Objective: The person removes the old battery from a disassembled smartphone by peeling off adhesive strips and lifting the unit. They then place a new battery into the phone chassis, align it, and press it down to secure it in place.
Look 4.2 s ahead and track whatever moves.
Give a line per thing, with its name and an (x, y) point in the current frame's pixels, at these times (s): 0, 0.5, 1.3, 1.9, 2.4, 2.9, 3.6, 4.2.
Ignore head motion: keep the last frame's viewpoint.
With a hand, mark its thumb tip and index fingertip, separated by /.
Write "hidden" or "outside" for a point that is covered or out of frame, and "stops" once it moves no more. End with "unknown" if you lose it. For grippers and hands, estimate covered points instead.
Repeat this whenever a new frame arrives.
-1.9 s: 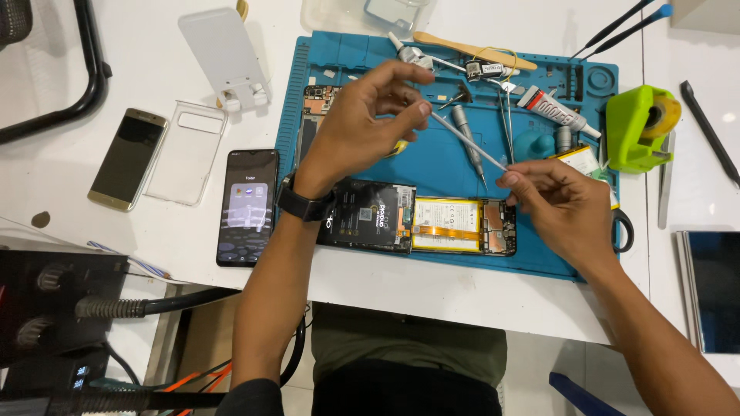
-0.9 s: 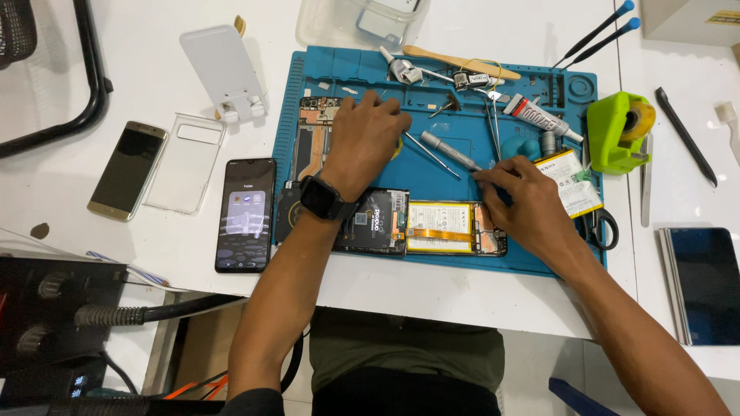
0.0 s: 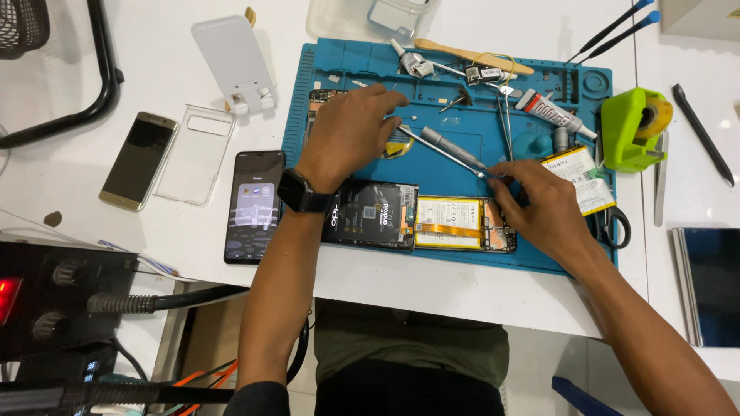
thin silver metal pry tool: (441, 151) (435, 148) (433, 147) (446, 152) (442, 113) (582, 172) (596, 241) (577, 242)
left hand: (393, 120)/(403, 106) (379, 261)/(408, 175) (360, 259)/(394, 177) (396, 141)/(401, 118) (417, 81)/(411, 49) (502, 201)/(506, 191) (466, 183)/(471, 169) (462, 178)/(464, 166)
right hand: (498, 182)/(491, 172) (499, 188)/(489, 181) (486, 212)/(482, 181) (443, 157)/(440, 149) (456, 146)/(459, 149) (569, 173)/(573, 161) (572, 232)/(596, 239) (569, 233)/(588, 235)

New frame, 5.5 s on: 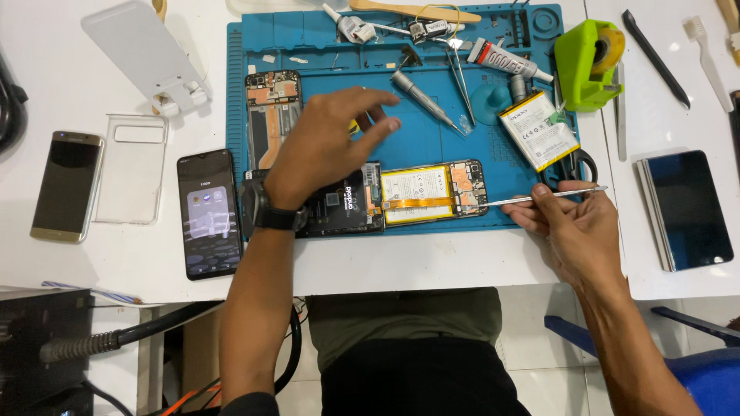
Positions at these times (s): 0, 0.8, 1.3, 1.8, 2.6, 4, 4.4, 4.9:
thin silver metal pry tool: (543, 196) (561, 200) (559, 201) (559, 201) (546, 198) (540, 202) (553, 201) (549, 194)
left hand: (396, 126)/(398, 105) (349, 81)/(350, 57) (351, 82)/(350, 58) (353, 83)/(351, 57) (337, 76)/(335, 51) (339, 75)/(337, 50) (336, 75)/(333, 48) (344, 79)/(342, 51)
right hand: (538, 187)/(553, 188) (555, 191)/(571, 193) (549, 191)/(571, 193) (547, 190)/(572, 193) (542, 188)/(549, 195) (542, 192)/(557, 189) (559, 195)/(579, 192) (537, 193)/(573, 185)

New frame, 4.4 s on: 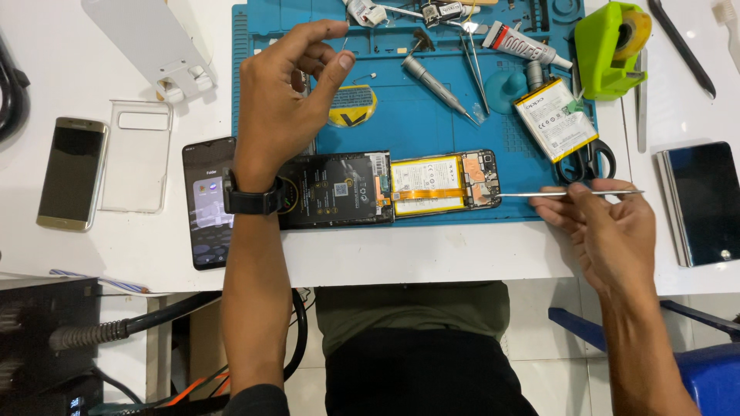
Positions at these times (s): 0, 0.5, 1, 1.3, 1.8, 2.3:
thin silver metal pry tool: (569, 193) (569, 186) (568, 187) (568, 187) (571, 177) (580, 177)
left hand: (348, 58)/(346, 29) (356, 62)/(355, 32) (356, 62)/(355, 34) (356, 61)/(355, 35) (362, 66)/(361, 39) (355, 65)/(356, 37)
right hand: (575, 187)/(596, 184) (556, 185)/(595, 177) (552, 186)/(588, 177) (553, 186)/(589, 177) (561, 173)/(590, 166) (587, 168)/(607, 162)

